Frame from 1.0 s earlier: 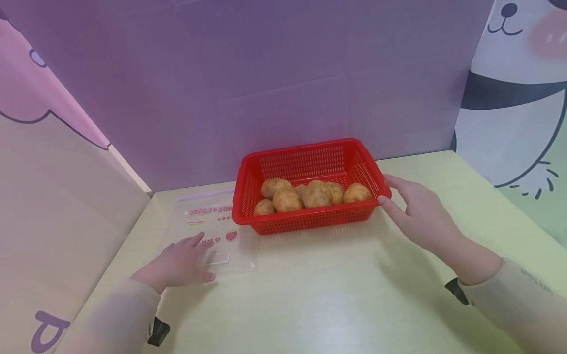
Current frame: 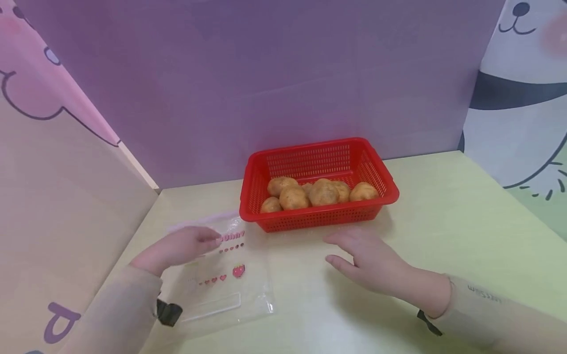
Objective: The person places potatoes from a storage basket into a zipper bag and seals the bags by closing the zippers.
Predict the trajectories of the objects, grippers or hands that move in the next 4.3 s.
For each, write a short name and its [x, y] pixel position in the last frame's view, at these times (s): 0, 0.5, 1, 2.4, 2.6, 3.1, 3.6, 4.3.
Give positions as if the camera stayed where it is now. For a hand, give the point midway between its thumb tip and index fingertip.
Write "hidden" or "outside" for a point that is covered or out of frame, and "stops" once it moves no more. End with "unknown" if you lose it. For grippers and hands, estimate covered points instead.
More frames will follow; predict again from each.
clear zipper bag with pink print: [214, 270] [218, 268] [212, 279] [305, 290] [303, 295] [304, 296] [299, 299] [293, 297]
left hand: [216, 243] [215, 214] [208, 221] [327, 243] [334, 246] [331, 246] [329, 247] [320, 243]
right hand: [319, 248] [310, 257] [309, 256] [321, 245] [324, 246] [323, 244] [321, 252] [320, 244]

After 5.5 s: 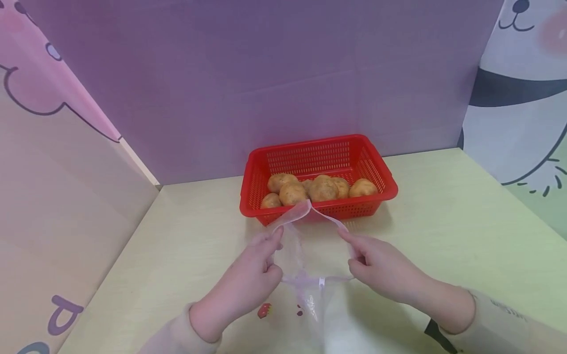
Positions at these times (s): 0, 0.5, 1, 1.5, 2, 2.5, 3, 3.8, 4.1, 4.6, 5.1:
clear zipper bag with pink print: [288, 287] [286, 288] [283, 284] [278, 290] [272, 287] [274, 285] [273, 287] [282, 287] stops
large potato: [323, 189] [323, 189] [323, 189] [323, 189] [323, 189] [323, 189] [323, 189] [323, 188] [323, 187] [322, 183] [330, 176]
left hand: [273, 245] [271, 242] [290, 242] [284, 245] [283, 262] [278, 233] [285, 239] [293, 236] stops
right hand: [332, 242] [324, 245] [301, 275] [298, 279] [302, 282] [316, 252] [330, 235] [306, 187] [306, 187] [307, 183] [318, 175]

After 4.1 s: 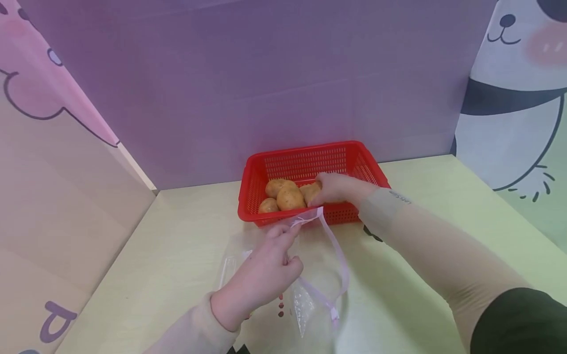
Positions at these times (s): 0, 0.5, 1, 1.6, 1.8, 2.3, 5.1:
clear zipper bag with pink print: [280, 291] [281, 292] [281, 292] [281, 292] [282, 292] [282, 288] [301, 284]
large potato: [320, 192] [319, 188] [327, 181] [335, 203] [335, 226] [339, 255] [267, 247]
left hand: [292, 239] [293, 240] [292, 239] [295, 237] [296, 235] [297, 236] [329, 246]
right hand: [303, 191] [305, 187] [315, 180] [326, 202] [325, 222] [328, 250] [341, 242]

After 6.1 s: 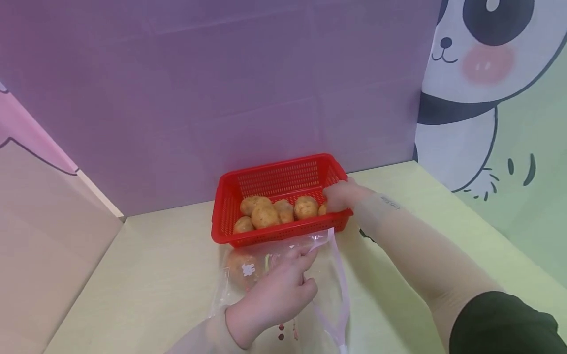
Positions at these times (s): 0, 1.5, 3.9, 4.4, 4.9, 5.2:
oval golden potato: [330, 207] [331, 206] hidden [228, 299] stops
left hand: [310, 263] [304, 260] [320, 253] [317, 254] [308, 253] [306, 255]

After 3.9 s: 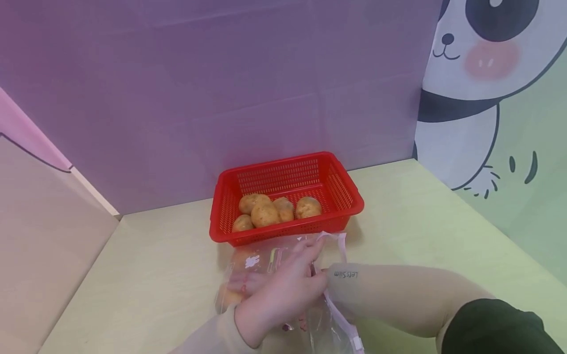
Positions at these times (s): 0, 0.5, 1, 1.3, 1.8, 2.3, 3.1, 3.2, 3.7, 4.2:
left hand: [322, 252] [319, 252] [309, 252] [307, 254] stops

